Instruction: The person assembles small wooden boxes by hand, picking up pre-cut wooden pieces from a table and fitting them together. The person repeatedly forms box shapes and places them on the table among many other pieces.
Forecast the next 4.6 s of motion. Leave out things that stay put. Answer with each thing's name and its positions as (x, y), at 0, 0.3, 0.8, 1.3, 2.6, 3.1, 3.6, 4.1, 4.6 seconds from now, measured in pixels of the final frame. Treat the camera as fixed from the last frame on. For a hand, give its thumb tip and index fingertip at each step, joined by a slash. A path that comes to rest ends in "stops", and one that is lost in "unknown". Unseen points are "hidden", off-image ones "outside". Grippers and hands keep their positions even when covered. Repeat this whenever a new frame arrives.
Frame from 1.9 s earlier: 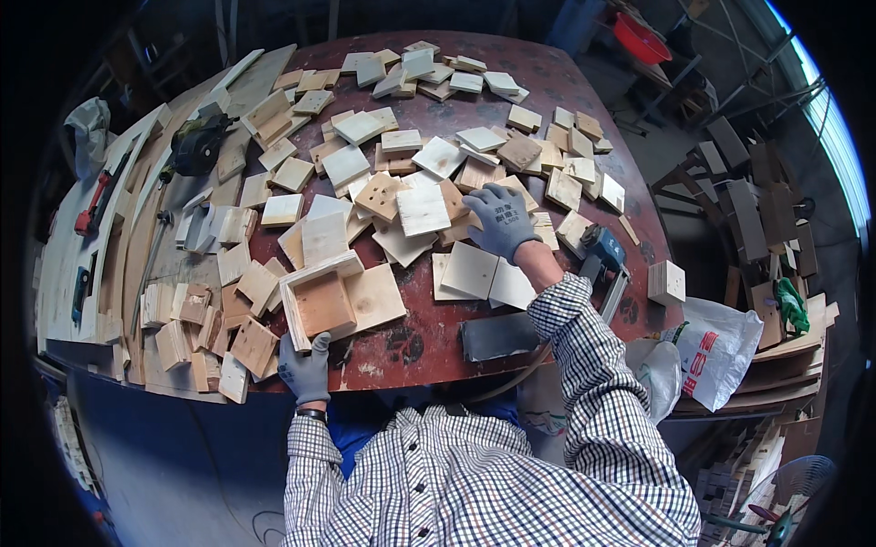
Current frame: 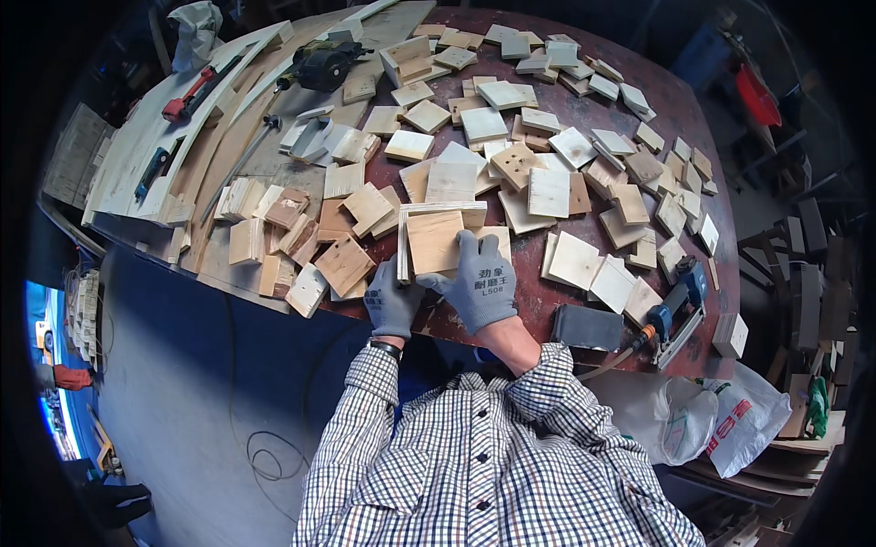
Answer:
orange-tan square wood block: (435, 242) (435, 239) (434, 239) (434, 238) (454, 207) (459, 211) (469, 235) (444, 248) (444, 254)
right hand: (426, 277)/(464, 237) (444, 273)/(472, 226) (450, 283)/(469, 231) (454, 281)/(469, 231) (481, 204)/(476, 187) (491, 211)/(476, 208) (481, 256)/(480, 243) (438, 283)/(440, 291) (454, 290)/(448, 252)

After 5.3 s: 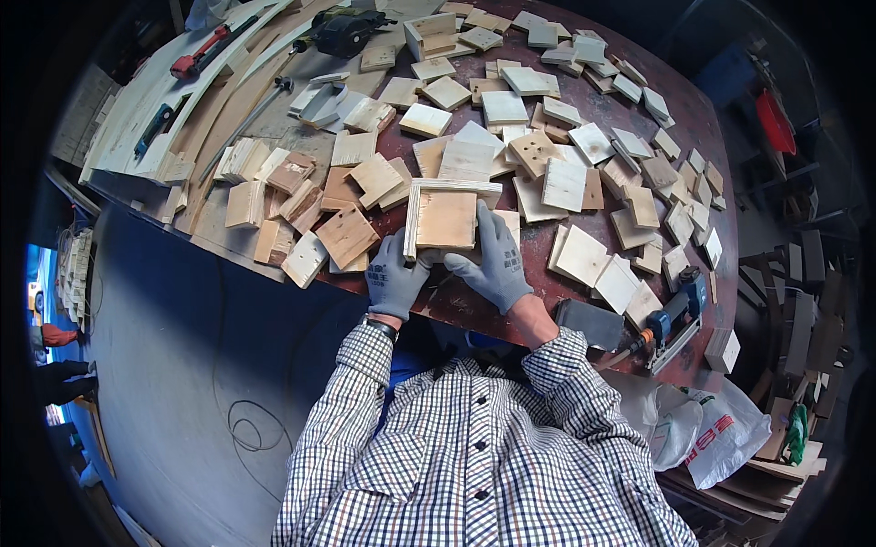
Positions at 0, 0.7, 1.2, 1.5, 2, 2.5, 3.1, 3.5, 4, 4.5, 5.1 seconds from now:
L-shaped wooden corner assembly: (443, 215) (441, 217) (441, 216) (453, 229) (453, 230) (451, 233) (438, 244) (439, 253) (435, 260) (437, 257) (440, 250)
orange-tan square wood block: (446, 220) (444, 221) (443, 221) (455, 234) (461, 230) (536, 262) stops
tan wood block with four holes: (534, 152) (534, 152) (534, 152) (534, 152) (534, 152) (534, 152) (563, 144) (576, 169) (579, 186) stops
thick pale wood block: (561, 111) (561, 111) (561, 111) (561, 111) (561, 111) (561, 111) (561, 111) (561, 111) (554, 110) (546, 118) (579, 84)
left hand: (439, 251)/(409, 227) (441, 250)/(404, 218) (438, 252)/(404, 218) (452, 268)/(415, 222) (451, 269)/(419, 225) (449, 269)/(410, 228) (441, 278)/(401, 240) (445, 284)/(402, 244) (441, 285)/(400, 255) (444, 283)/(403, 249) (445, 283)/(402, 243)
right hand: (447, 255)/(484, 199) (447, 252)/(481, 203) (448, 256)/(479, 205) (452, 267)/(492, 215) (467, 243)/(497, 208) (571, 245)/(567, 229) (569, 177)/(568, 157) (599, 203)/(595, 192) (553, 147)/(558, 119) (559, 152)/(556, 145) (589, 106)/(587, 109)

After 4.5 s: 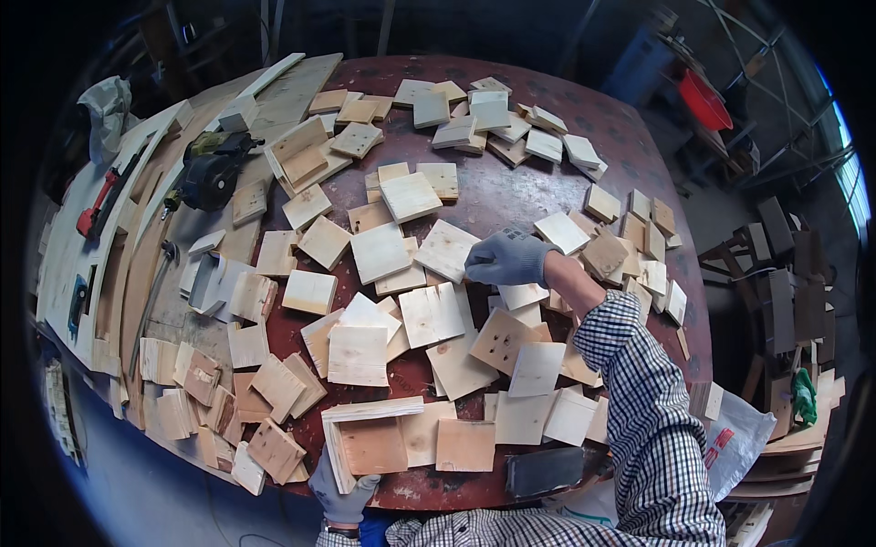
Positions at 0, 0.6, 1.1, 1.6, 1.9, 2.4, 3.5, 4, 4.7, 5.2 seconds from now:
L-shaped wooden corner assembly: (370, 442) (370, 434) (358, 428) (346, 421) (352, 423) (351, 424) (362, 423) (359, 419) (365, 419) (377, 422)
orange-tan square wood block: (465, 446) (465, 446) (465, 446) (465, 446) (465, 446) (465, 446) (465, 446) (465, 446) (463, 449) (480, 428)
thick pale wood block: (448, 250) (479, 189) (520, 218) stops
weathered brown wood block: (604, 254) (604, 254) (604, 254) (604, 254) (596, 253) (571, 244) (517, 282) stops
honey-coloured wood block: hidden hidden (597, 321) (597, 321) (597, 321) (597, 321) (568, 306) (586, 317) (586, 340) (586, 340)
left hand: (383, 473)/(335, 436) (384, 471)/(332, 432) (371, 467)/(321, 430) (359, 459)/(317, 428) (364, 461)/(320, 429) (365, 463)/(318, 431) (375, 462)/(324, 425) (367, 460)/(323, 425) (372, 459)/(325, 421) (386, 459)/(335, 418)
right hand: (475, 275)/(470, 260) (501, 199)/(499, 199) (487, 297)/(503, 256) (524, 256)/(526, 219) (582, 278)/(616, 238) (562, 263)/(564, 225) (566, 337)/(578, 275) (591, 346)/(590, 284) (484, 460)/(466, 414) (514, 443)/(467, 394)

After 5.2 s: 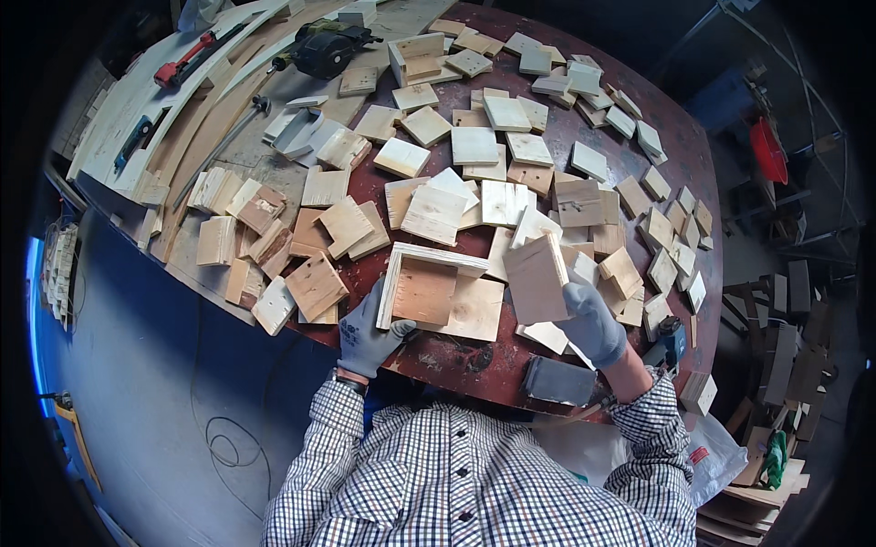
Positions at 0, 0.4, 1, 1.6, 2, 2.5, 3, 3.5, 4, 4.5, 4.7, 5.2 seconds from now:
L-shaped wooden corner assembly: (422, 287) (422, 283) (423, 271) (426, 265) (420, 274) (414, 272) (412, 273) (421, 279) (420, 276) (398, 268) (399, 266) (408, 275)
orange-tan square wood block: (537, 279) (545, 284) (415, 286) (410, 290) (421, 285) (417, 283) (415, 282) (509, 282) (512, 302) (500, 313) (501, 308) (485, 302)
left hand: (418, 324)/(381, 276) (418, 320)/(382, 274) (412, 312)/(382, 270) (403, 306)/(385, 270) (413, 316)/(383, 271) (407, 313)/(377, 272) (407, 314)/(376, 271) (416, 313)/(382, 268) (409, 313)/(376, 272) (389, 306)/(360, 274) (389, 305)/(360, 273) (404, 315)/(369, 273)
right hand: (562, 300)/(523, 263) (598, 268)/(517, 259) (401, 318)/(463, 268) (421, 325)/(418, 293) (439, 322)/(453, 281) (427, 321)/(449, 282) (427, 317)/(442, 281) (532, 297)/(533, 302) (530, 296)/(537, 305) (522, 307)/(526, 311) (524, 302)/(528, 306) (523, 313)/(519, 320)

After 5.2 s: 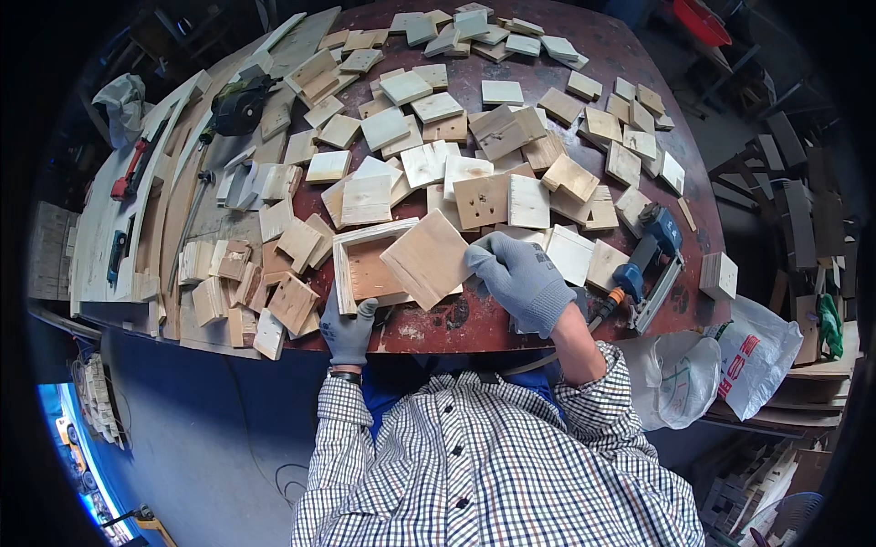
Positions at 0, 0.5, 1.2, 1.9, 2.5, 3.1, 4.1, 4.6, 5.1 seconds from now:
L-shaped wooden corner assembly: (371, 265) (373, 262) (380, 264) (388, 282) (390, 266) (378, 267) (367, 292) (363, 303) (359, 310)
orange-tan square wood block: (430, 258) (384, 265) (463, 242) hidden hidden hidden (489, 264) stops
weathered brown wood block: (498, 131) (498, 131) (498, 131) (498, 131) (498, 131) (498, 131) (498, 131) (498, 131) (531, 144)
small thick tan wood block: (300, 241) (300, 241) (300, 241) (280, 236) (266, 232) (305, 207) (485, 135) (457, 144) (457, 144)
cream wood block: (320, 241) (320, 241) (320, 241) hidden hidden (329, 218) (490, 154) (450, 170) (450, 170)
left hand: (378, 301)/(339, 277) (380, 300)/(342, 277) (387, 298)/(346, 271) (392, 296)/(360, 273) (404, 297)/(360, 267) (383, 298)/(351, 275) (377, 320)/(338, 301) (368, 329)/(334, 315) (363, 338)/(328, 321)
right hand: (467, 253)/(474, 264) (409, 271)/(415, 288) (478, 245)/(490, 258) (284, 274)/(278, 249) (269, 232)/(282, 222) (328, 203)/(314, 190) (497, 164)/(504, 115) (554, 145)/(573, 142) (520, 169)/(556, 148)

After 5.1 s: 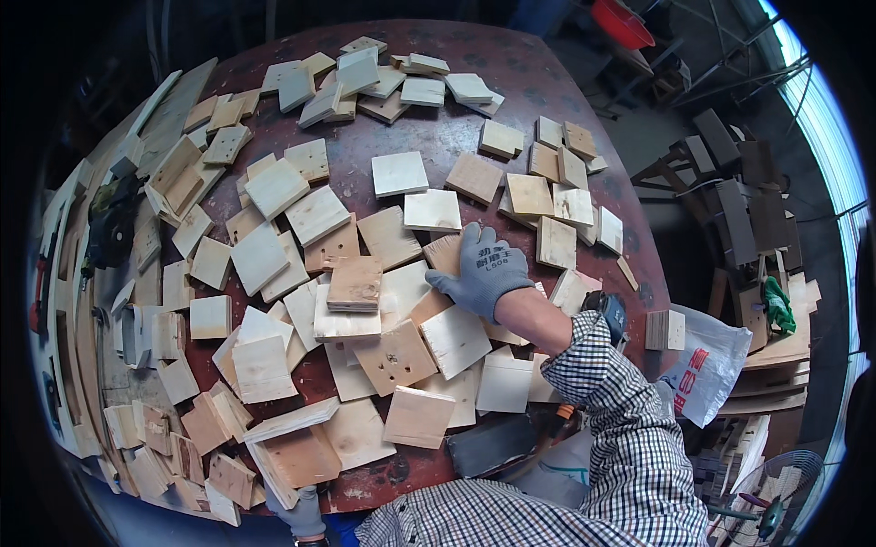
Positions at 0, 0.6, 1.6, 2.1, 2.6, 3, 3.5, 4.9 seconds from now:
L-shaped wooden corner assembly: (296, 451) (298, 451) (296, 444) (291, 436) (280, 429) (284, 425) (291, 426) (298, 428)
white square wood block: (454, 341) (454, 341) (459, 326) (454, 295) stops
weathered brown wood block: (449, 256) (482, 246) (449, 251) stops
pale yellow square wood block: (546, 379) (546, 379) (546, 379) (546, 379) (546, 379) (540, 375) (573, 372) (297, 459)
left hand: (311, 485)/(269, 464) (312, 482)/(272, 463) (310, 479)/(274, 459) (307, 475)/(270, 453) (296, 465)/(260, 448) (297, 463)/(261, 445) (305, 465)/(267, 444) (322, 464)/(271, 435)
right hand: (436, 276)/(478, 234) (492, 288)/(489, 208) (445, 335)/(432, 285) (529, 274)/(533, 232) (537, 344)/(535, 299) (537, 385)/(545, 341) (578, 391)/(565, 292) (326, 462)/(331, 405)

